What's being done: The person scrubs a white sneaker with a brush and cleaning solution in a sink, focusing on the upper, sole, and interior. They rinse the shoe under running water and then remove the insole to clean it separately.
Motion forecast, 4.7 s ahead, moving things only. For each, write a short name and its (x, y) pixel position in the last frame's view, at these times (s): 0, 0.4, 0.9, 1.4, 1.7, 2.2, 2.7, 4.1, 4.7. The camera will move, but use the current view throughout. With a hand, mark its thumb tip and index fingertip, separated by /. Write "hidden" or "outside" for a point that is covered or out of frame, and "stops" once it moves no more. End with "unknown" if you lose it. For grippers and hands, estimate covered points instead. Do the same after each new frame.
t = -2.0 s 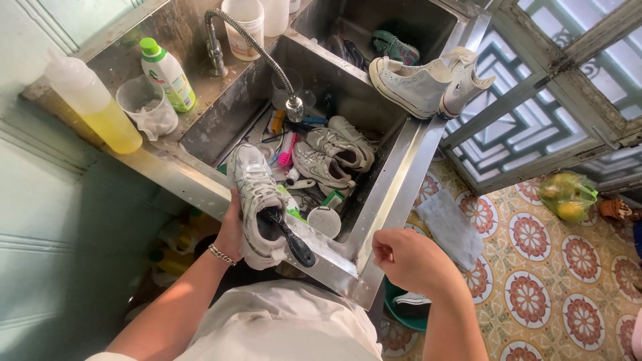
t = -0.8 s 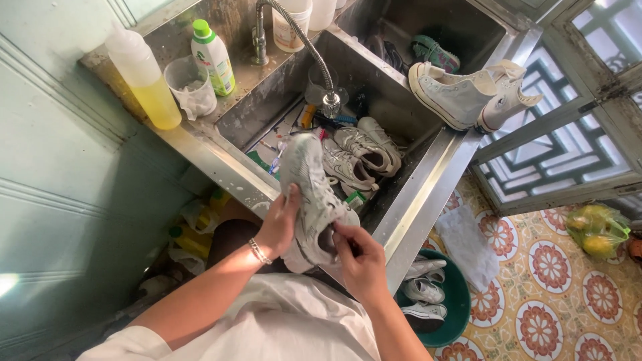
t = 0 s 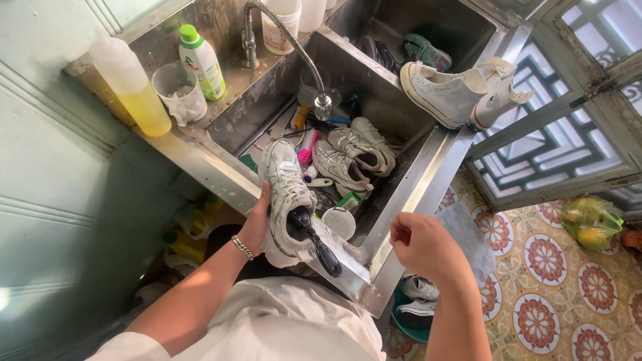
white mesh sneaker: (286, 202) (286, 203) (288, 202) (287, 203) (287, 203) (307, 213) (312, 200) (300, 180) (310, 191)
black-handled brush: (319, 246) (318, 247) (319, 248) (318, 250) (319, 251) (334, 254) (338, 244) (332, 240) (341, 237)
left hand: (271, 173)/(281, 181) (273, 172)/(282, 178) (277, 167)/(295, 182) (273, 175)/(296, 181) (271, 179)/(293, 182) (285, 203)/(312, 207) (289, 183)/(314, 203) (304, 149)/(303, 169) (295, 180)/(303, 174)
right hand: (398, 241)/(397, 244) (378, 220)/(370, 232) (371, 221)/(365, 242) (369, 237)/(365, 240) (350, 236)/(354, 235) (332, 244)/(325, 240) (337, 236)/(331, 232) (326, 238)/(319, 234) (336, 228)/(329, 230)

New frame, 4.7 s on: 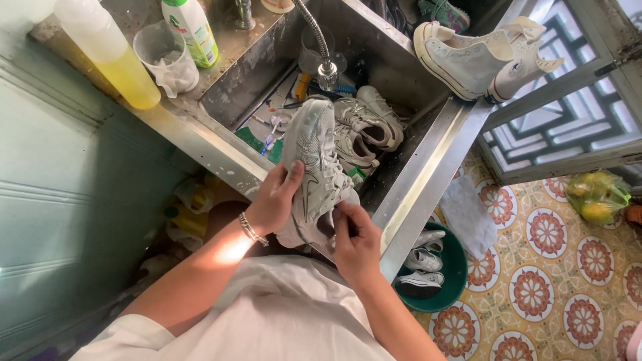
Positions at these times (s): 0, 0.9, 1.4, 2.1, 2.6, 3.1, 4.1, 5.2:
white mesh sneaker: (313, 173) (308, 177) (310, 183) (305, 179) (302, 175) (310, 185) (284, 153) (331, 140)
black-handled brush: (346, 223) (344, 223) (341, 231) (338, 231) (335, 225) (343, 224) (331, 173) hidden
left hand: (297, 163)/(305, 155) (287, 157)/(294, 161) (302, 159)/(307, 163) (293, 148)/(299, 153) (310, 147)/(310, 161) (303, 154)/(308, 156) (273, 120)/(298, 133) (288, 31)/(282, 24)
right hand: (341, 213)/(333, 215) (339, 213)/(332, 213) (335, 219)/(328, 221) (333, 224)/(326, 226) (331, 218)/(323, 220) (337, 216)/(330, 217) (340, 172)/(341, 163) (332, 128)/(340, 129)

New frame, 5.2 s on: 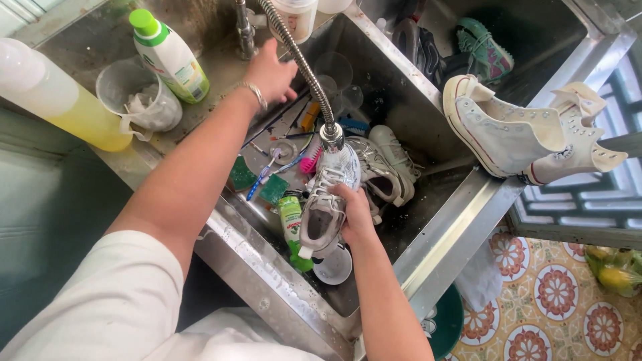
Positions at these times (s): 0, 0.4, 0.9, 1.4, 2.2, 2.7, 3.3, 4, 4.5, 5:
white mesh sneaker: (328, 199) (326, 202) (324, 200) (331, 192) (329, 182) (338, 167) (346, 156) (347, 158) (351, 159) (346, 162)
left hand: (295, 68)/(290, 57) (353, 162)/(337, 151) (339, 156)/(335, 151) (337, 155)/(342, 132) (331, 133)/(340, 136) (326, 120)/(329, 123) (326, 189)/(320, 182) (345, 155)/(342, 149) (357, 147)/(346, 154) (361, 149)/(343, 158)
right hand: (329, 190)/(341, 184) (327, 191)/(337, 183) (325, 161)/(349, 178) (334, 165)/(346, 171) (329, 167)/(339, 165) (353, 156)/(358, 154) (352, 150)/(362, 146) (350, 149)/(380, 147) (359, 147)/(379, 154) (359, 146)/(365, 152)

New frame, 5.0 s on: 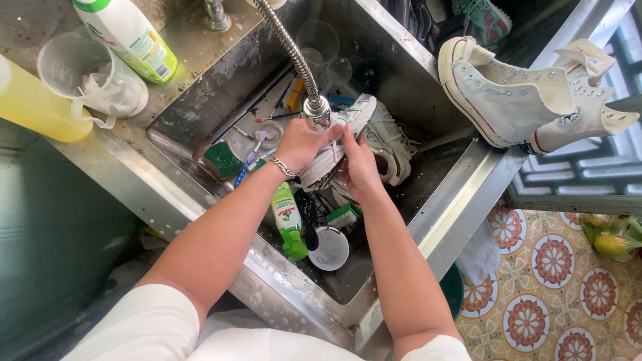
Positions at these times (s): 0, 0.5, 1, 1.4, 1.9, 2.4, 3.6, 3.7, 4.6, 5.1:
white mesh sneaker: (335, 142) (337, 144) (337, 140) (337, 139) (338, 137) (338, 135) (335, 138) (337, 138) (320, 148) (320, 141)
left hand: (350, 128)/(332, 138) (346, 134)/(333, 133) (349, 138)/(335, 132) (356, 138)/(339, 132) (356, 139)/(339, 130) (352, 138)/(335, 129) (352, 133)/(334, 135) (351, 127)/(336, 126) (310, 105)/(314, 127) (312, 120)/(321, 105)
right hand: (348, 125)/(356, 132) (354, 123)/(357, 130) (355, 122)/(357, 129) (354, 122)/(353, 130) (355, 121)/(356, 126) (356, 122)/(361, 128) (349, 124)/(357, 129) (350, 120)/(363, 129) (294, 179)/(346, 147) (301, 175)/(349, 132)

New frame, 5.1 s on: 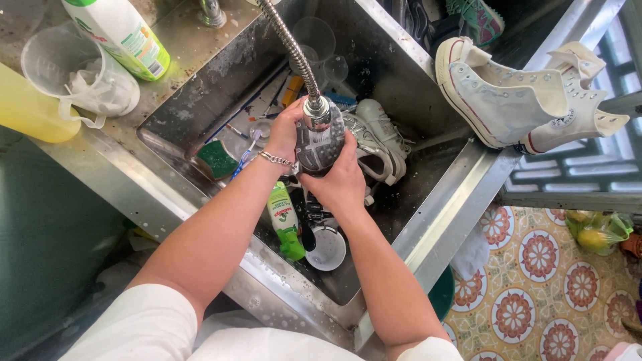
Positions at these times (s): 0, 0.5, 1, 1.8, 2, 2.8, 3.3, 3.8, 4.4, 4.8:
white mesh sneaker: (320, 140) (326, 171) (319, 167) (317, 150) (321, 143) (322, 139) (329, 135) (375, 123) (334, 163) (340, 163)
left hand: (312, 118)/(320, 104) (312, 125)/(320, 112) (320, 112)/(321, 113) (319, 109)/(318, 91) (315, 120)/(321, 97) (318, 118)/(316, 91) (318, 114)/(318, 99) (313, 118)/(325, 127) (311, 133)/(319, 104) (312, 113)/(319, 106)
right hand: (301, 175)/(349, 131) (335, 172)/(345, 139) (335, 125)/(324, 139) (332, 123)/(332, 123) (341, 116)/(338, 120) (336, 114)/(336, 117) (327, 131)/(341, 118) (381, 124)/(413, 112) (350, 200)/(357, 189) (373, 176)/(344, 178)

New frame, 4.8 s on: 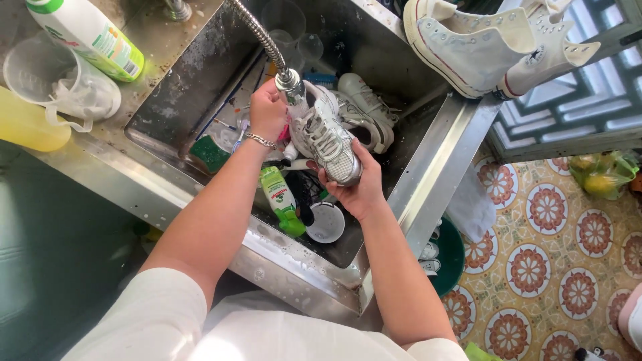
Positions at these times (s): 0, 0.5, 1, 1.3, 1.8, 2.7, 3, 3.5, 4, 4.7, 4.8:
white mesh sneaker: (323, 133) (320, 140) (325, 146) (329, 151) (320, 181) (309, 194) (288, 222) (253, 258) (252, 268) (287, 293) (290, 296)
green scrub brush with white bristles: (336, 188) (336, 188) (336, 188) (336, 188) (336, 188) (336, 188) (336, 188) (334, 191) (332, 193) (346, 202) (350, 218)
left hand: (289, 90)/(294, 81) (247, 131)/(248, 119) (234, 189)/(229, 186) (232, 189)/(226, 189) (233, 189)/(226, 191) (231, 186)/(227, 185) (249, 184)/(236, 160) (246, 191)/(249, 191) (258, 210)/(257, 192) (308, 228)/(305, 225) (311, 231)/(310, 226)
right hand: (355, 139)/(328, 147) (350, 138)/(316, 147) (353, 147)/(318, 156) (365, 159)/(324, 165) (356, 187)/(315, 193) (354, 198)/(315, 210) (336, 217)/(291, 237) (325, 188)/(319, 180) (331, 180)/(366, 167) (354, 222)/(354, 197) (352, 236)/(350, 196)

